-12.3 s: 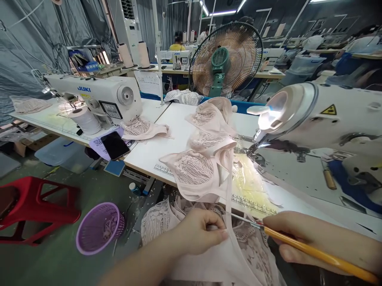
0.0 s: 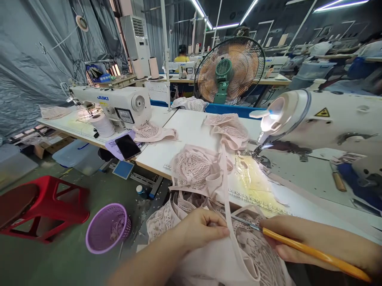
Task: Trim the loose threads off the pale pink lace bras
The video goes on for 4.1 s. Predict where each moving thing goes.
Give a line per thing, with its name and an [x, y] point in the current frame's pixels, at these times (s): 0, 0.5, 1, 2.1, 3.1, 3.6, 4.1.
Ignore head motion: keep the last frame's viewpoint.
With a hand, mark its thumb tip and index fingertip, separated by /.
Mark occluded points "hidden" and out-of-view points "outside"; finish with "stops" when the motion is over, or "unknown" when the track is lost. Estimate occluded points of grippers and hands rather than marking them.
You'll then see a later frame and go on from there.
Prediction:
scissors with orange and red handles: [276, 237] [268, 230] [315, 239] [322, 274] [296, 253] [310, 264] [326, 276]
pale pink lace bra: [230, 258] [229, 256] [274, 264] [259, 257] [263, 261] [267, 265] [272, 259]
left hand: [242, 239]/[228, 239] [238, 232]/[222, 235] [291, 246]/[280, 256] [247, 222]/[243, 221] [249, 231]/[248, 218] [263, 227]/[259, 238] [250, 212]/[247, 227]
right hand: [271, 248]/[270, 254] [261, 243]/[276, 238] [281, 237]/[265, 239] [284, 262]/[274, 256] [265, 238]/[266, 241] unknown

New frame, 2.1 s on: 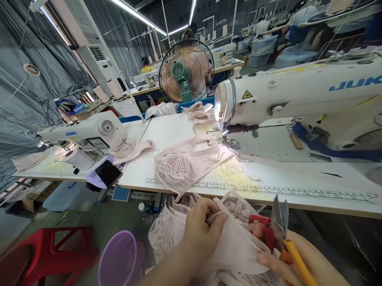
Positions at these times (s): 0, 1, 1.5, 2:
scissors with orange and red handles: [285, 242] [260, 231] [274, 237] [288, 244]
left hand: [220, 215]/[218, 215] [223, 223]/[220, 211] [229, 217]/[230, 228] [214, 206]/[214, 222]
right hand: [253, 244]/[252, 239] [233, 227]/[239, 227] unknown

